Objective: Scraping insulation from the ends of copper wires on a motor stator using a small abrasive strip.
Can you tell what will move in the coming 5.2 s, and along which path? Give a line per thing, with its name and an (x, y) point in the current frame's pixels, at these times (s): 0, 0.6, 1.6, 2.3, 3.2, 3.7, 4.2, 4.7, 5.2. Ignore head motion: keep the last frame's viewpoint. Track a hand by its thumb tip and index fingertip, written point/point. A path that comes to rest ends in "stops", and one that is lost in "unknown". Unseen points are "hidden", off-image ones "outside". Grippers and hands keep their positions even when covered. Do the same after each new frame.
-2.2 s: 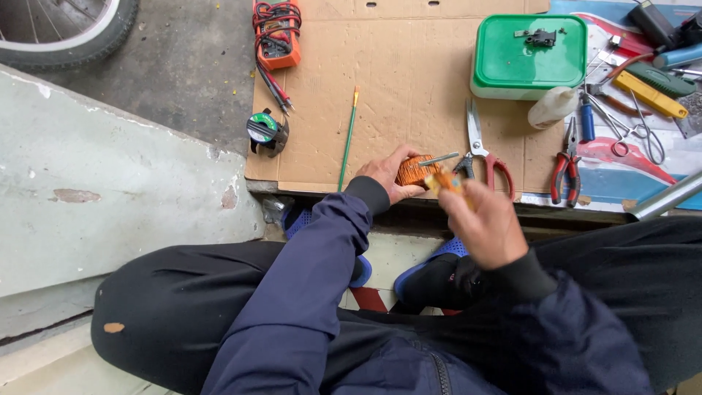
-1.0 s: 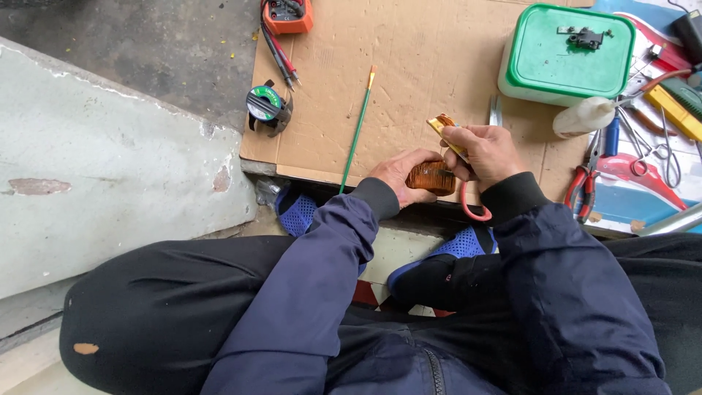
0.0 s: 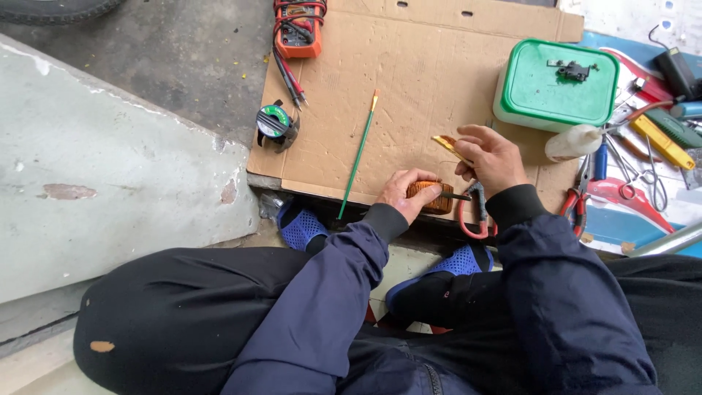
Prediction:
yellow strip shuttle wrapped with copper wire: (452, 148) (448, 157) (437, 173) (431, 213) (439, 234) (442, 244) (460, 242) (447, 254) (449, 249)
left hand: (441, 188)/(436, 178) (441, 188)/(436, 178) (442, 184)/(425, 171) (445, 182)/(422, 164) (441, 183)/(439, 170) (443, 187)/(436, 176) (429, 216)/(434, 180) stops
right hand: (458, 145)/(460, 136) (447, 140)/(453, 126) (435, 147)/(433, 164) (434, 220)/(435, 222) (442, 250)/(429, 258) (448, 263)/(435, 270) (472, 254)/(447, 261) (456, 266)/(445, 286) (463, 264)/(448, 279)

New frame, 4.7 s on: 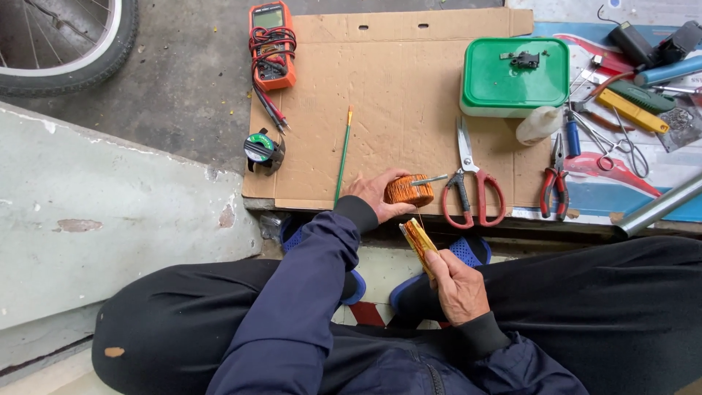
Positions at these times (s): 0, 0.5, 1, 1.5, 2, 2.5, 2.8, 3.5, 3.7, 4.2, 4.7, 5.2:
yellow strip shuttle wrapped with copper wire: (422, 246) (423, 240) (403, 150) (395, 157) (395, 150) (398, 149) (396, 157) (396, 160) (398, 158) (406, 149) (411, 150) (395, 163)
left hand: (411, 209)/(403, 175) (410, 210)/(404, 175) (410, 212)/(409, 177) (415, 210)/(406, 178) (414, 209)/(408, 177) (411, 193)/(406, 175) (411, 185)/(407, 176) stops
right hand: (432, 255)/(426, 276) (436, 252)/(426, 268) (415, 151)/(418, 167) (410, 158)/(411, 176) (408, 152)/(410, 166) (407, 148)/(411, 162) (407, 151)/(411, 167) (400, 167)/(398, 163) (402, 167)/(401, 163) (418, 154)/(409, 146) (412, 149)/(421, 117) (403, 167)/(398, 145)

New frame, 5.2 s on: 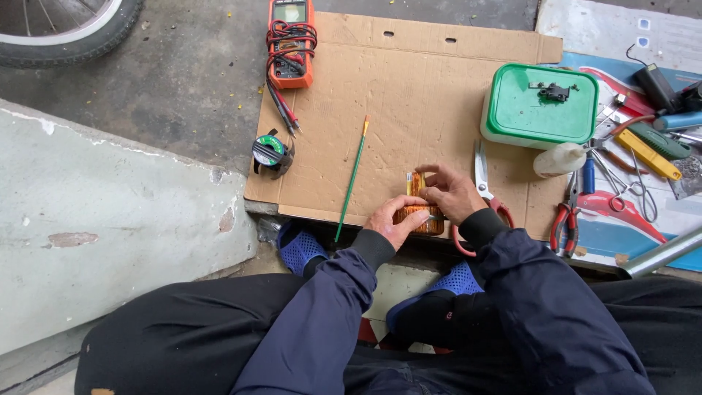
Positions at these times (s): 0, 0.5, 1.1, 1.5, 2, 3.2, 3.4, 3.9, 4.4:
copper-wound ring coil: (421, 219) (420, 222) (425, 223) (424, 219) (423, 220) (423, 225) (419, 220) (410, 194) (408, 197)
yellow strip shuttle wrapped with copper wire: (416, 187) (418, 200) (418, 202) (427, 256) (439, 271) (449, 304) (449, 301) (433, 277) (432, 287)
left hand: (430, 216)/(426, 204) (429, 216)/(425, 205) (431, 216)/(424, 206) (430, 213)/(425, 205) (433, 214)/(428, 194) (416, 246)/(424, 206) (413, 240)/(413, 207) (409, 214)/(409, 178) (407, 216)/(405, 181)
right hand: (424, 192)/(421, 168) (450, 197)/(436, 176) (422, 240)/(418, 238) (426, 236)/(422, 232) (439, 270)/(432, 263) (446, 309)/(433, 300) (445, 307)/(431, 303) (431, 266)/(420, 280) (434, 278)/(425, 298)

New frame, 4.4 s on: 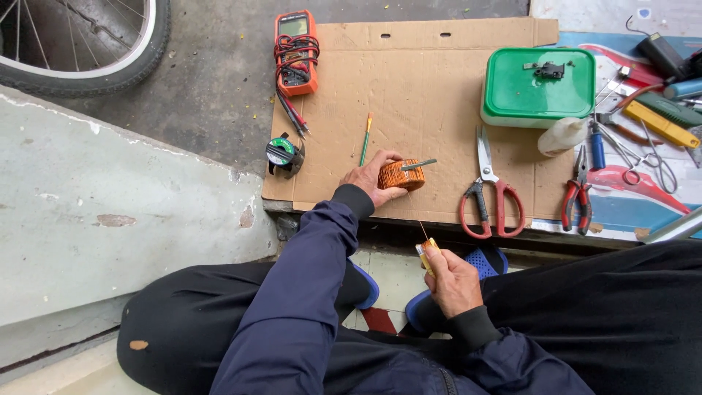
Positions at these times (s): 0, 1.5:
yellow strip shuttle wrapped with copper wire: (429, 256) (412, 148)
left hand: (402, 194)/(398, 161) (415, 204)/(411, 169)
right hand: (430, 247)/(423, 267) (404, 134)/(408, 160)

